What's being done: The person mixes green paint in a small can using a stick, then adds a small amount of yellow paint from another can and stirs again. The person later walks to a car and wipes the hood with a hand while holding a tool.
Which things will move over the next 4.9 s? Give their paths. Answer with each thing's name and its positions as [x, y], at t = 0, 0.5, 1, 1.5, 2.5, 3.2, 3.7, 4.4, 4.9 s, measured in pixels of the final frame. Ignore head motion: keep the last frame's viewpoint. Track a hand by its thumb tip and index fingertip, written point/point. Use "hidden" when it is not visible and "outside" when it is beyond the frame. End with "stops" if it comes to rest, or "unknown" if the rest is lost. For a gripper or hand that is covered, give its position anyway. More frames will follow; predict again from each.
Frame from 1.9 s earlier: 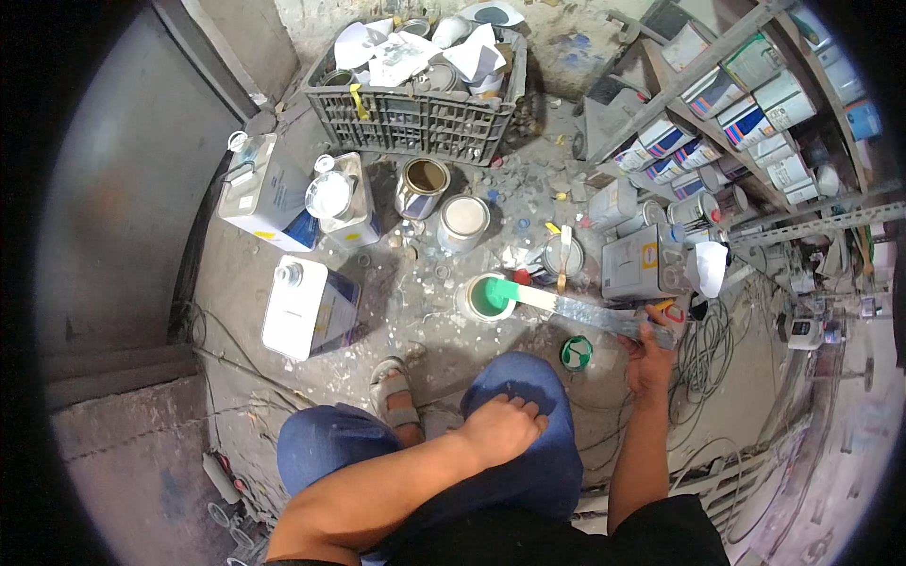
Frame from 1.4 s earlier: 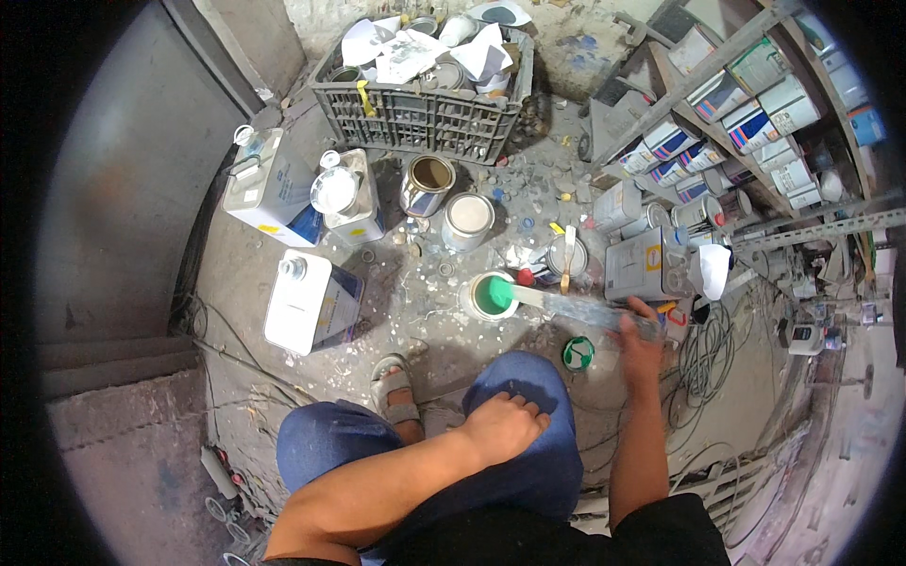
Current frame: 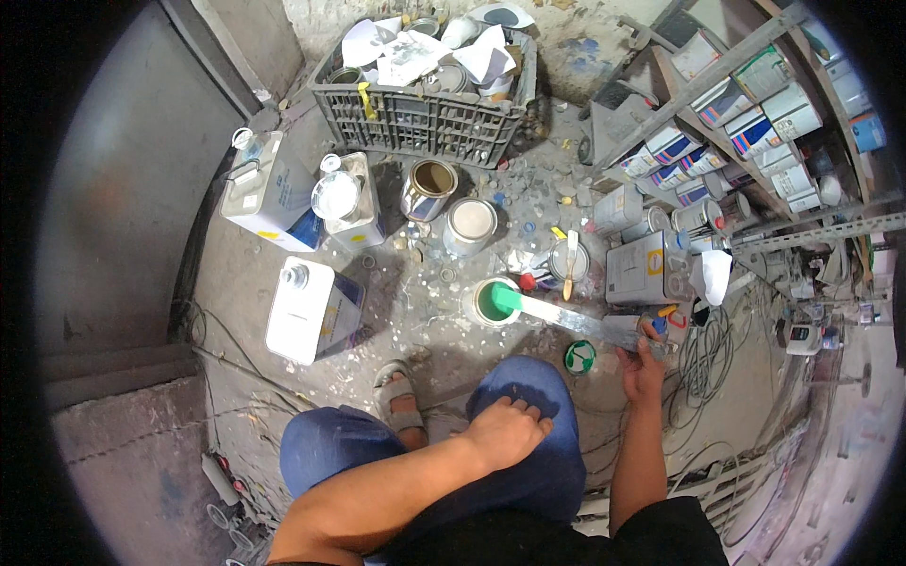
long metal stirring stick: [580, 324] [581, 322] [581, 325] [552, 310] [526, 299] [523, 306] [517, 295] [521, 311] [522, 310]
right hand: [641, 340]/[646, 325] [655, 347]/[655, 330] [652, 346]/[653, 329] [581, 318]/[588, 295] [531, 304]/[534, 279] [524, 308]/[526, 282] [518, 304]/[518, 281] [517, 318]/[514, 294] [522, 316]/[518, 291]

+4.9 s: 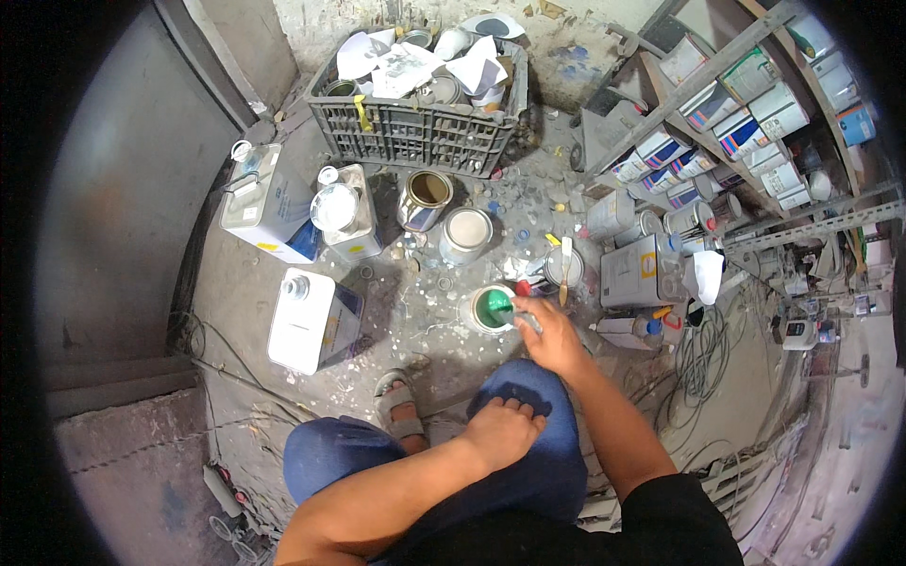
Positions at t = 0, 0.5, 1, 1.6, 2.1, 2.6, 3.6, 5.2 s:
long metal stirring stick: [520, 316] [525, 307] [525, 302] [515, 310] [526, 305] [577, 319] [583, 328] [522, 324]
left hand: [523, 434]/[530, 424] [527, 435]/[532, 426] [526, 438]/[532, 431] [525, 438]/[528, 430] [525, 436]/[526, 431] [525, 436]/[527, 429] [538, 441]/[533, 395] [524, 447]/[529, 430]
right hand: [519, 321]/[515, 297] [528, 310]/[527, 287] [525, 306]/[521, 284] [511, 315]/[503, 294] [541, 297]/[545, 281] [631, 326]/[636, 312] [645, 341]/[648, 327] [514, 327]/[518, 304]

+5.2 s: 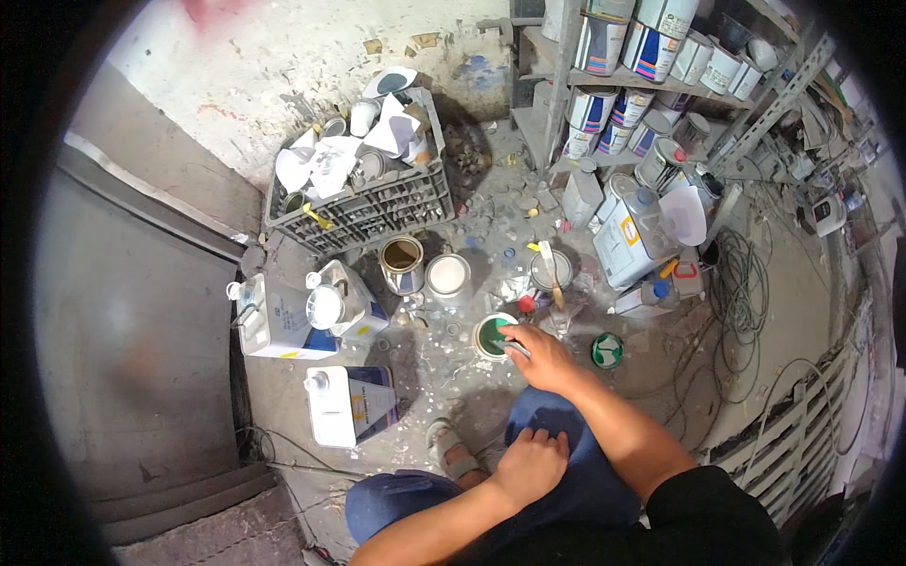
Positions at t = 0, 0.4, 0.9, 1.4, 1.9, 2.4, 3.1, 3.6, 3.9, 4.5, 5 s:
long metal stirring stick: [515, 345] [517, 347] [504, 347] [495, 343] [481, 342] [482, 341] [483, 342] [504, 342] [503, 343] [513, 344] [519, 350]
left hand: [553, 458]/[556, 440] [556, 456]/[558, 447] [555, 450]/[555, 439] [532, 437]/[532, 429] [525, 435]/[521, 427] [518, 432]/[523, 420] [529, 430]/[532, 415] [536, 429]/[544, 413] [536, 423]/[541, 414] [556, 478]/[559, 470] outside/[546, 563]
right hand: [509, 351]/[505, 328] [510, 355]/[505, 332] [501, 355]/[496, 335] [492, 351]/[486, 331] [481, 350]/[473, 331] [482, 350]/[475, 332] [482, 351]/[476, 332] [497, 351]/[490, 331] [497, 349]/[489, 329] [515, 353]/[515, 333] [526, 367]/[547, 347]

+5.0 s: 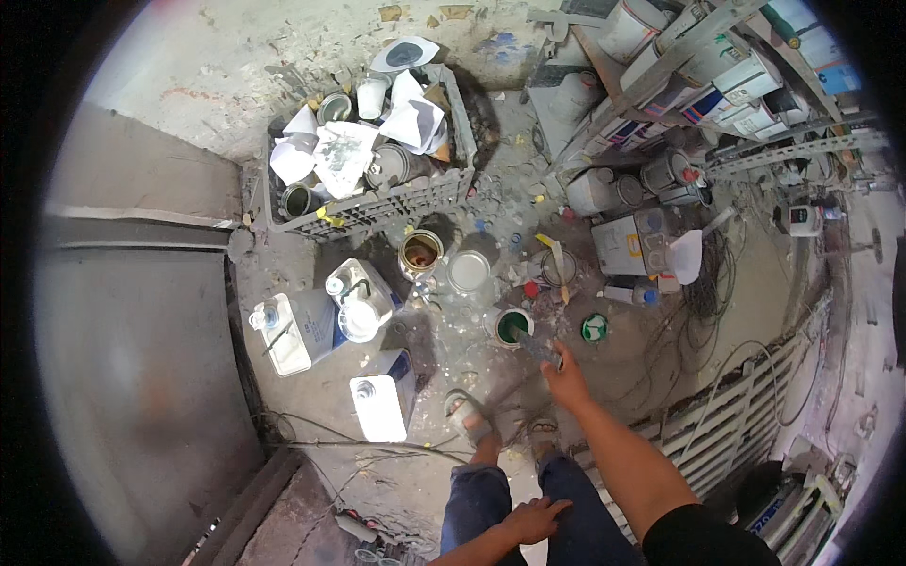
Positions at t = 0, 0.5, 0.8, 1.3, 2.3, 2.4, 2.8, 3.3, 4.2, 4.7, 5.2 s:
long metal stirring stick: [537, 347] [561, 351] stops
left hand: [553, 524]/[560, 507] [507, 542]/[501, 522] [503, 531]/[496, 511] [539, 506]/[522, 493] unknown
right hand: [544, 363]/[557, 342] [585, 463]/[597, 440] [601, 504]/[610, 480] [658, 478]/[655, 455] [732, 435]/[732, 428] [746, 432]/[741, 427] [744, 444]/[739, 440] [760, 418]/[759, 409] [752, 436]/[748, 428] [754, 435]/[751, 428] [763, 424]/[759, 415]

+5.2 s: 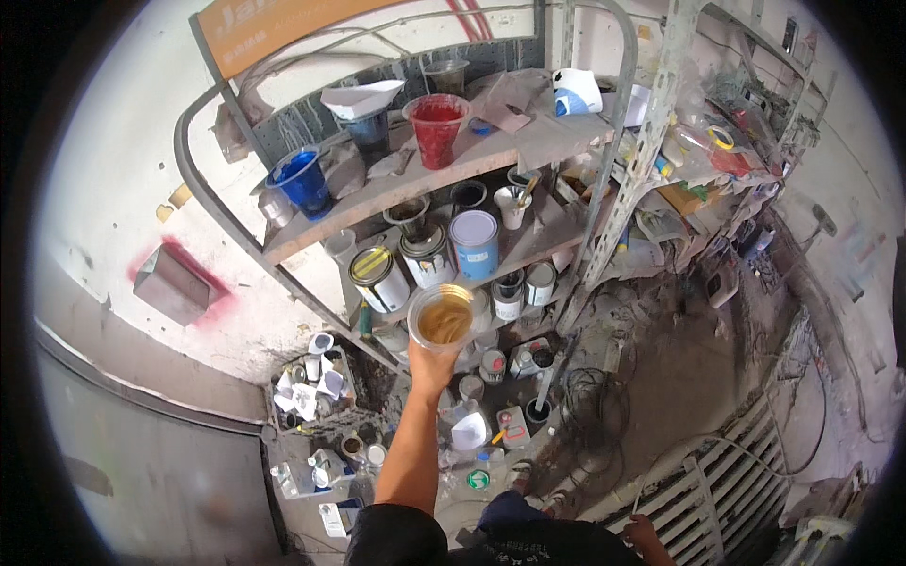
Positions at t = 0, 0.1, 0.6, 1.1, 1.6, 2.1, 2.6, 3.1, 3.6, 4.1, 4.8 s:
long metal stirring stick: hidden hidden hidden hidden hidden hidden hidden hidden [414, 491] [408, 484] [400, 476]
clear plastic cup of yellow paint: [443, 318] [446, 325] [448, 341] [443, 354] [431, 373] [421, 445] [367, 493] [348, 522] [380, 516] [395, 501] [398, 491]
left hand: [467, 335]/[447, 310] [464, 340]/[443, 315] [457, 354]/[450, 336] [455, 371]/[446, 350] [462, 403]/[440, 376] [442, 479]/[432, 465] [371, 520]/[350, 506] [348, 528]/[337, 520] [383, 519]/[374, 514] [393, 508]/[386, 500] [390, 500]/[388, 497]
right hand: [624, 528]/[630, 520] [625, 527]/[631, 517] [628, 526]/[630, 514] [625, 526]/[628, 516] [621, 529]/[621, 518] [616, 539]/[617, 528] [600, 526]/[599, 515] [532, 558]/[536, 548] [461, 530]/[468, 515] [420, 490]/[410, 479] [406, 479]/[396, 466]

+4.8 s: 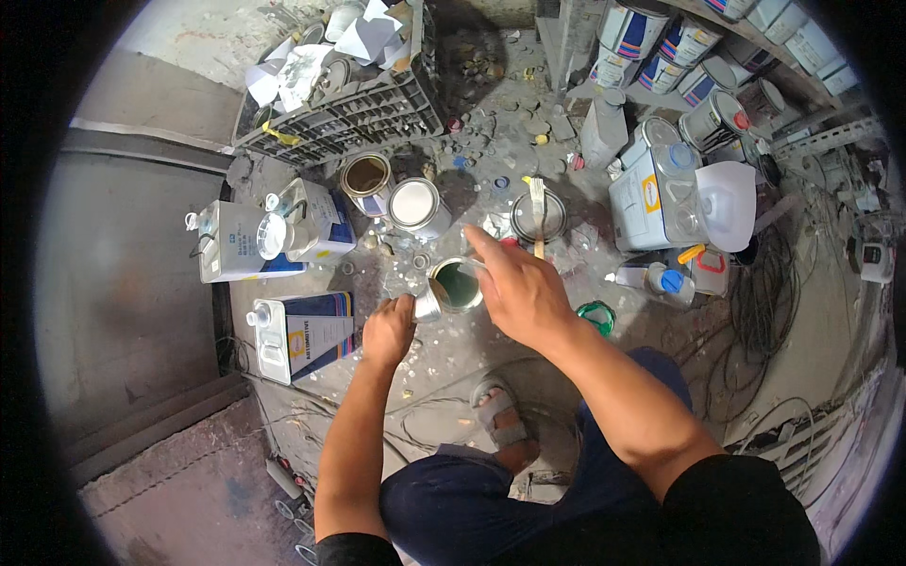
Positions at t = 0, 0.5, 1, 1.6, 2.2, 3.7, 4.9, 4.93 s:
long metal stirring stick: [476, 262] [483, 249] [479, 248] [479, 249] [479, 244] [481, 244] [486, 262] [487, 263]
right hand: [484, 276]/[474, 226] [489, 263]/[483, 214] [489, 259]/[482, 213] [487, 259]/[481, 215] [487, 258]/[480, 212] [486, 257]/[482, 213] [477, 266]/[480, 219] [476, 267]/[479, 220]

